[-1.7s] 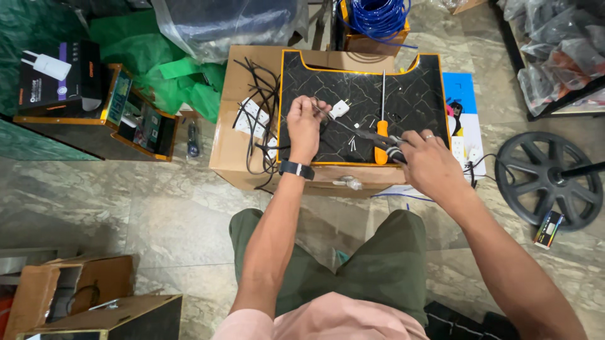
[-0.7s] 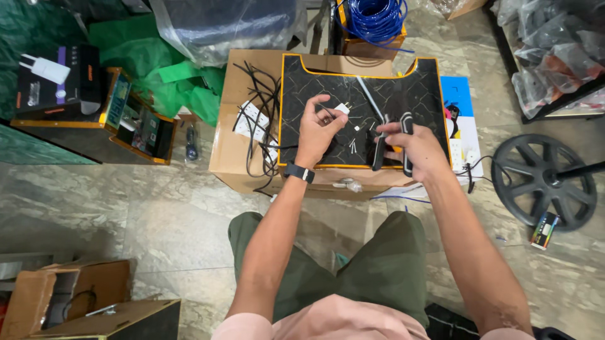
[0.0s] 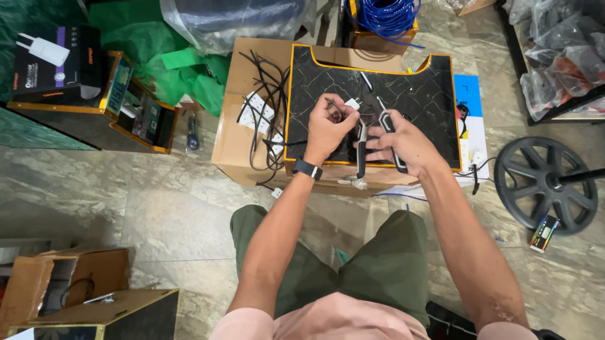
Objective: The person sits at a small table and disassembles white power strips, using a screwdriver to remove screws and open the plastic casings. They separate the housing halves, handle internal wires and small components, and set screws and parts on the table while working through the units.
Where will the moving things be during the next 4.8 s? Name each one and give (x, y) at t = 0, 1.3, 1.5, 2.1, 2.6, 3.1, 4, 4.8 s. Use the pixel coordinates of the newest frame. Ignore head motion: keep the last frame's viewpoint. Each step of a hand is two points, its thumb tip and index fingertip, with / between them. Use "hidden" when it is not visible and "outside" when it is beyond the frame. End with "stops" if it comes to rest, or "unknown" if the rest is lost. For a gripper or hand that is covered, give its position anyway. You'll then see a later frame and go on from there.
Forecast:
black and grey wire-stripping pliers: (374, 123) (375, 125) (373, 123) (375, 131) (385, 113) (388, 119) (375, 127) (376, 126)
black power cord: (330, 115) (341, 122) (344, 126) (346, 130) (340, 120) (343, 119) (348, 123) (348, 125)
left hand: (356, 113)/(342, 105) (363, 121)/(355, 111) (368, 133)/(361, 124) (366, 135)/(356, 129) (358, 118)/(343, 109) (357, 115)/(355, 107) (362, 118)/(363, 113) (362, 124)/(359, 119)
right hand: (379, 144)/(372, 114) (372, 142)/(373, 114) (378, 137)/(384, 120) (376, 157)/(373, 146) (381, 138)/(378, 121) (392, 141)/(385, 112) (377, 147)/(374, 110) (376, 142)/(372, 113)

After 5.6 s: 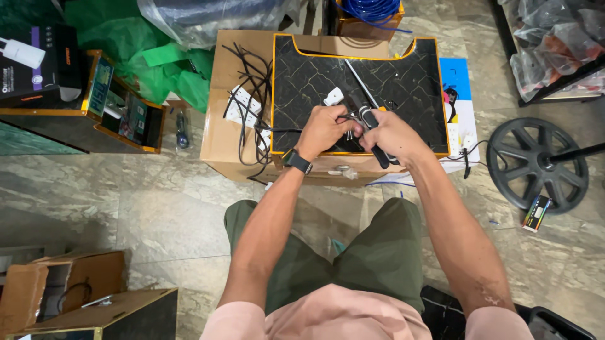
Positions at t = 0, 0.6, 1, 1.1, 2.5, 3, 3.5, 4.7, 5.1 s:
black and grey wire-stripping pliers: (368, 120) (402, 93) (404, 101) (404, 101) (412, 113) stops
orange-handled screwdriver: (372, 102) (372, 102) (372, 102) (372, 102) (413, 69) (387, 74) (373, 55) stops
black power cord: (337, 119) (326, 106) (315, 100) (314, 99) (328, 102) (329, 102) (332, 102) stops
white two-pin plug: (334, 96) (334, 96) (334, 96) (334, 96) (342, 103) (344, 103) (345, 106) stops
left hand: (354, 124)/(343, 125) (341, 104)/(341, 104) (315, 92)/(323, 97) (318, 91)/(325, 95) (342, 110)/(329, 82) (344, 111)/(331, 83) (349, 112)/(336, 87) (347, 115)/(344, 85) (347, 114)/(343, 83)
right hand: (366, 145)/(360, 134) (396, 112)/(406, 101) (401, 119)/(412, 108) (402, 116)/(412, 106) (418, 59)/(454, 34) (392, 65)/(424, 31) (376, 27)/(399, 5) (352, 68)/(366, 44) (361, 72)/(367, 46)

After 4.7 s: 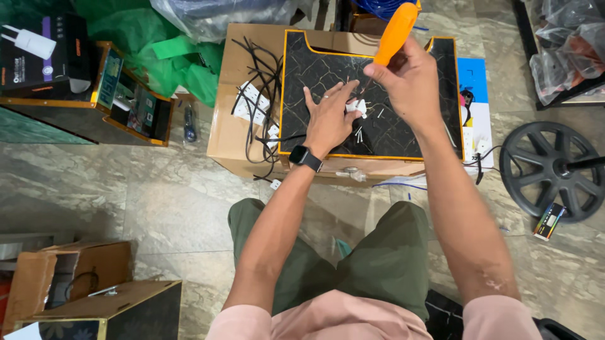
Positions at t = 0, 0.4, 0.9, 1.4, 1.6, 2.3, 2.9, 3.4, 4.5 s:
orange-handled screwdriver: (384, 55) (385, 57) (381, 54) (383, 51) (384, 53) (399, 55) (427, 42) (380, 88) (377, 83)
black power cord: (344, 104) (345, 103) (345, 102) (344, 102) (344, 102) (344, 102) (342, 104) (331, 99) (337, 102)
left hand: (357, 115)/(356, 84) (357, 114)/(354, 82) (357, 114)/(353, 82) (357, 113)/(353, 81) (357, 113)/(352, 80) (357, 114)/(353, 81) (356, 104)/(354, 98) (346, 95)/(345, 89) (345, 105)/(344, 100)
right hand: (364, 68)/(381, 43) (374, 72)/(381, 45) (371, 72)/(381, 42) (373, 73)/(380, 45) (364, 76)/(371, 61) (375, 75)/(377, 66) (396, 64)/(398, 58) (383, 108)/(389, 100) (357, 114)/(351, 96)

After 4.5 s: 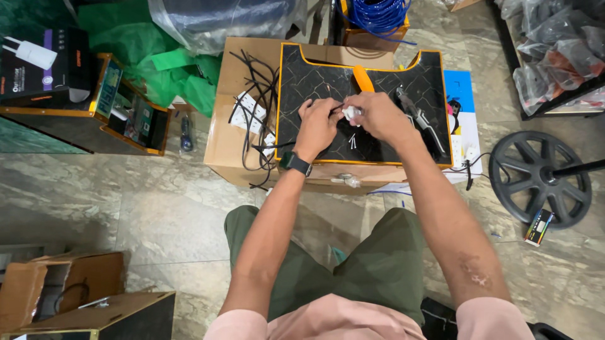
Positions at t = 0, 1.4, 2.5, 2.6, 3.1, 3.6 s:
white plug cover half: hidden (370, 104) (346, 107) stops
left hand: (339, 114)/(338, 109) (337, 119)/(343, 106) (332, 115)/(337, 83) (330, 117)/(346, 87) (331, 114)/(347, 101) (342, 107)/(339, 103)
right hand: (351, 123)/(345, 105) (363, 117)/(365, 90) (366, 122)/(366, 115) (368, 120)/(368, 115) (371, 110)/(369, 103) (367, 101)/(370, 91)

